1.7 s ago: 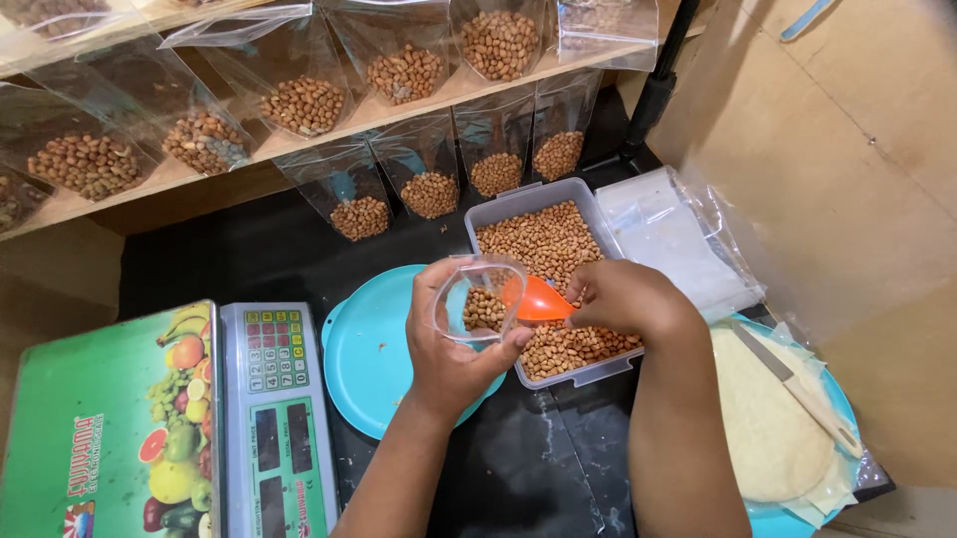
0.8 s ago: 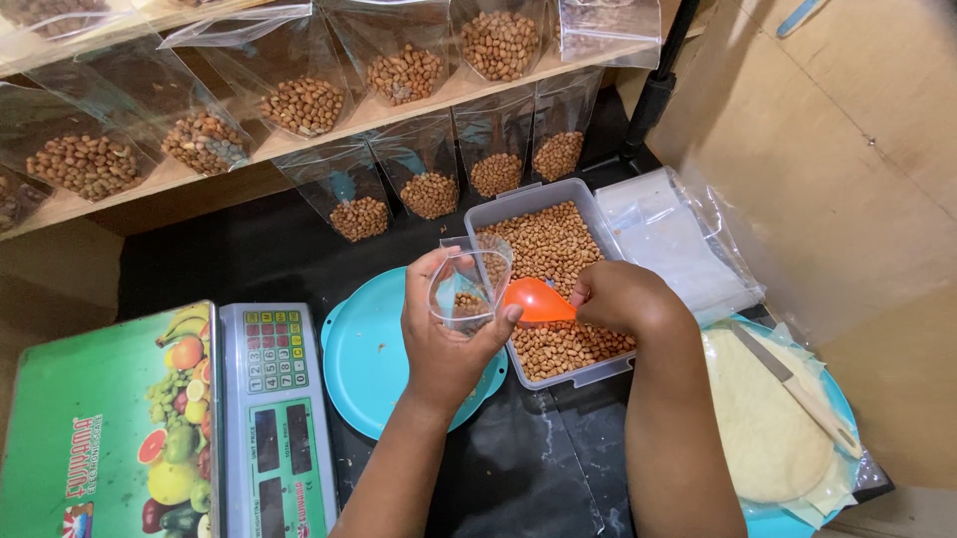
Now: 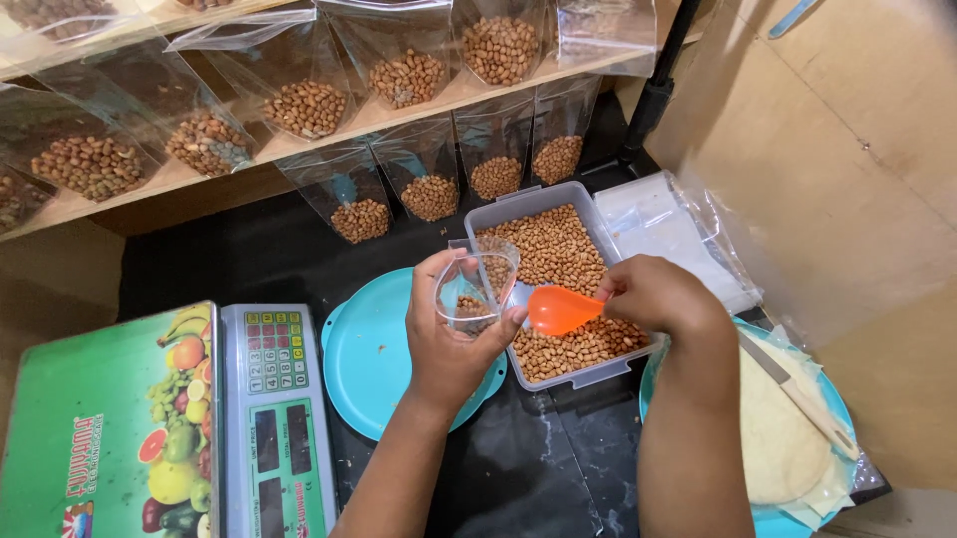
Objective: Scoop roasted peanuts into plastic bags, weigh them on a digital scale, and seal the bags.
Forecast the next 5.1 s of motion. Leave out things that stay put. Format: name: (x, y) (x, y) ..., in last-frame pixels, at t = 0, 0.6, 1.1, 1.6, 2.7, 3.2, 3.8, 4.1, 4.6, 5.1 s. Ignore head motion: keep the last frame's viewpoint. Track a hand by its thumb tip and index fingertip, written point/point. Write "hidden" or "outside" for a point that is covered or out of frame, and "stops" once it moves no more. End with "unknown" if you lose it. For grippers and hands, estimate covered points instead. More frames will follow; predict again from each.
clear zip bag of peanuts: (476, 291) (480, 329) (436, 360) (218, 337) (100, 387) outside (38, 421) (49, 422) (65, 417) (54, 421)
orange plastic scoop: (568, 309) (557, 271) stops
left hand: (525, 310)/(462, 256) (477, 347)/(465, 262) (366, 441)/(389, 258) (184, 407)/(178, 388) (98, 460)/(52, 443) outside (30, 518)/outside (60, 496)/outside (62, 490)/outside (58, 485)/outside
right hand: (614, 313)/(607, 305) (549, 307)/(528, 267) (472, 326)/(467, 335) (279, 305)/(276, 310) (173, 375)/(148, 329) (64, 420)/(34, 332) (148, 387)/(111, 295) (155, 402)/(121, 311) (161, 399)/(129, 308) (172, 388)/(141, 297)

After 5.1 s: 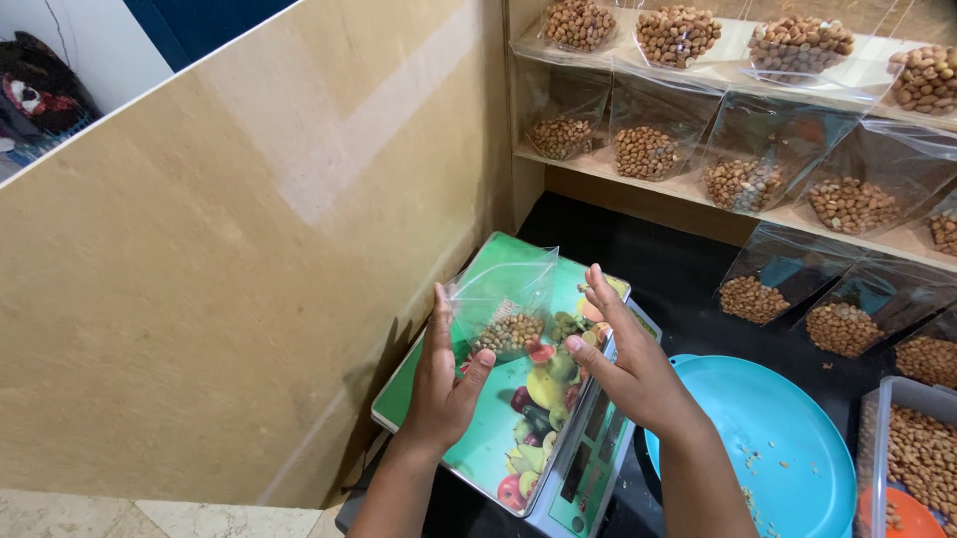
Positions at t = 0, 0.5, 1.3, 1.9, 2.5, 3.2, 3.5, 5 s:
left hand: (491, 351)/(435, 286) (498, 351)/(460, 292) (501, 352)/(475, 303) (505, 355)/(476, 301) (507, 353)/(479, 304) (506, 354)/(481, 304) (506, 355)/(480, 304) (479, 340)/(468, 326)
right hand: (571, 342)/(594, 269) (580, 337)/(600, 263) (538, 357)/(556, 279) (533, 357)/(548, 285) (535, 358)/(548, 285) (533, 362)/(545, 286) (531, 363)/(542, 284) (568, 326)/(571, 295)

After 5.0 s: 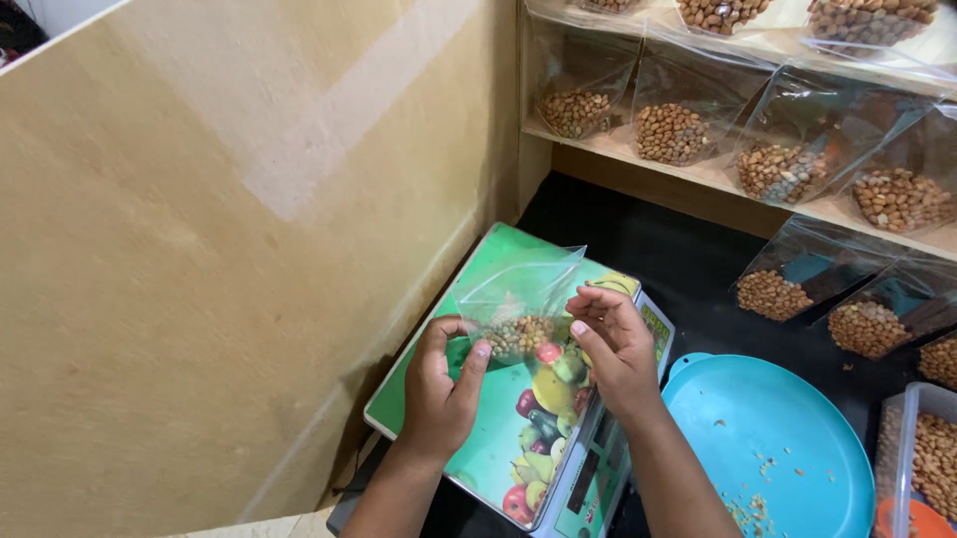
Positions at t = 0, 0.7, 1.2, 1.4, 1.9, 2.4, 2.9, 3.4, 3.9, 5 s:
left hand: (483, 345)/(470, 329) (474, 340)/(467, 337) (474, 340)/(467, 335) (476, 342)/(469, 337) (473, 341)/(465, 337) (472, 339)/(466, 336) (480, 341)/(475, 329) (514, 376)/(487, 282) (507, 384)/(506, 282) (507, 388)/(512, 302)
right hand: (578, 327)/(581, 294) (565, 331)/(558, 305) (566, 329)/(560, 302) (564, 332)/(560, 302) (563, 332)/(559, 303) (565, 327)/(559, 306) (591, 323)/(585, 300) (639, 250)/(624, 268) (593, 258)/(581, 287) (594, 264)/(578, 286)

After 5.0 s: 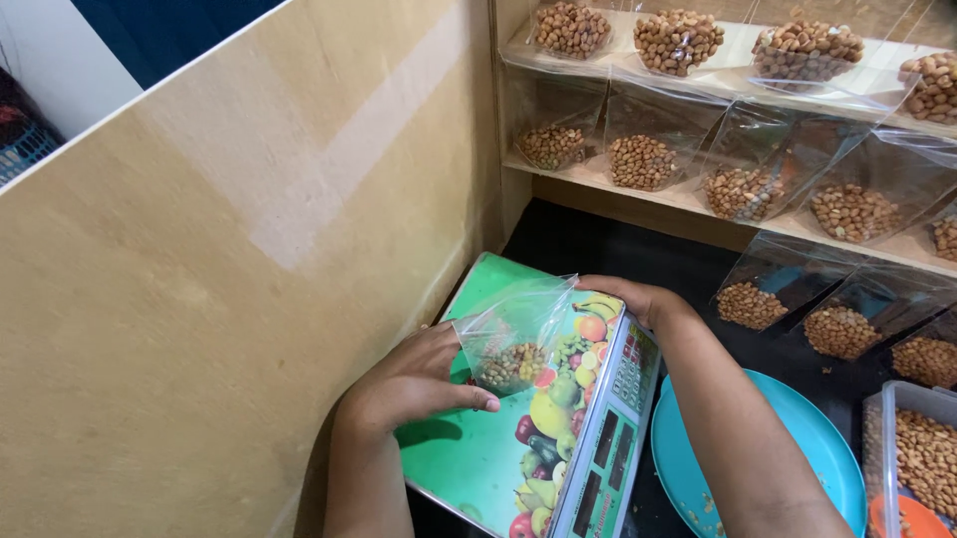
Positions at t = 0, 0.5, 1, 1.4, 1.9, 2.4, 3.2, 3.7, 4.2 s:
left hand: (496, 414)/(497, 326) (490, 413)/(490, 312) (494, 412)/(492, 321) (483, 398)/(403, 314) (558, 470)/(549, 431) (562, 470)/(554, 439) (529, 447)/(519, 428) (550, 453)/(549, 407) (535, 445)/(529, 402)
right hand: (578, 283)/(564, 305) (583, 272)/(568, 307) (610, 260)/(583, 276) (690, 352)/(688, 301) (793, 528)/(777, 431) outside/(822, 451) (783, 535)/(764, 442) (731, 465)/(713, 390) (602, 291)/(615, 264)

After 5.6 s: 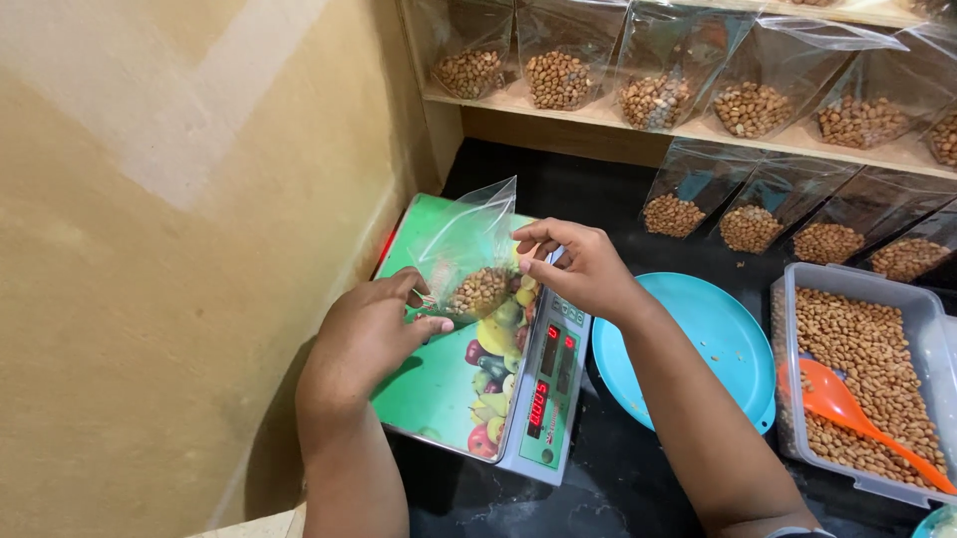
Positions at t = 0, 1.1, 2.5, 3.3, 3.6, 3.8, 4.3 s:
left hand: (448, 331)/(419, 297) (444, 322)/(425, 310) (434, 307)/(430, 294) (445, 320)/(428, 294) (448, 323)/(429, 294) (450, 325)/(427, 295) (441, 333)/(432, 306)
right hand: (523, 264)/(516, 239) (521, 254)/(515, 236) (523, 256)/(527, 251) (537, 257)/(534, 243) (544, 255)/(538, 242) (544, 256)/(540, 243) (530, 283)/(526, 258)

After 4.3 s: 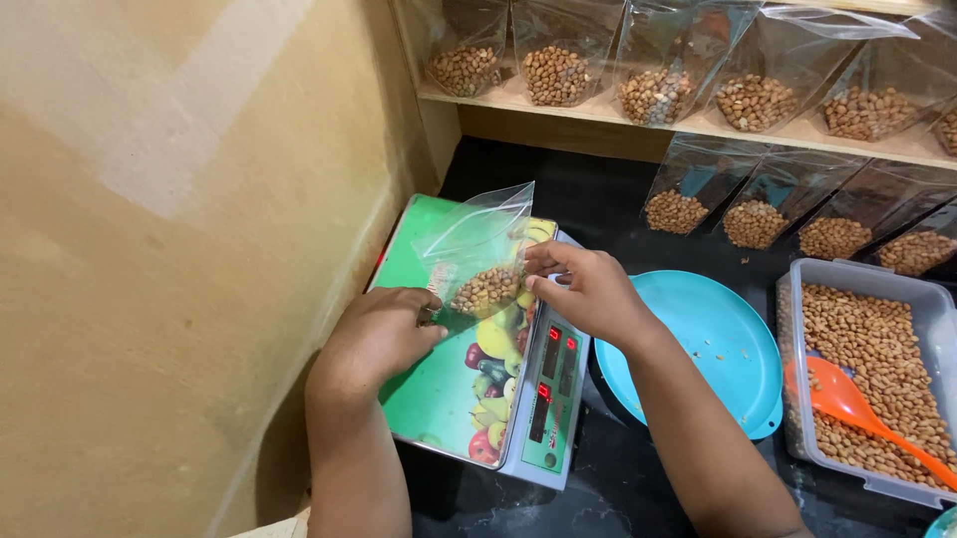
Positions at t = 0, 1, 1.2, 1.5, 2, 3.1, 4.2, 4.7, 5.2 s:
clear zip bag of peanuts: (483, 262) (483, 262) (480, 263) (481, 263) (484, 261) (486, 259) (486, 261) (495, 264) (513, 274)
left hand: (440, 333)/(432, 306) (443, 336)/(430, 304) (446, 334)/(428, 299) (453, 327)/(429, 298) (457, 322)/(430, 293) (453, 318)/(428, 281) (459, 320)/(436, 277) (462, 313)/(445, 280) (478, 283)/(473, 275)
right hand: (529, 282)/(525, 257) (530, 289)/(527, 265) (532, 284)/(528, 260) (536, 277)/(531, 252) (557, 195)/(561, 182) (545, 206)/(526, 231) (534, 234)/(529, 247) (541, 181)/(524, 199) (575, 240)/(578, 236)

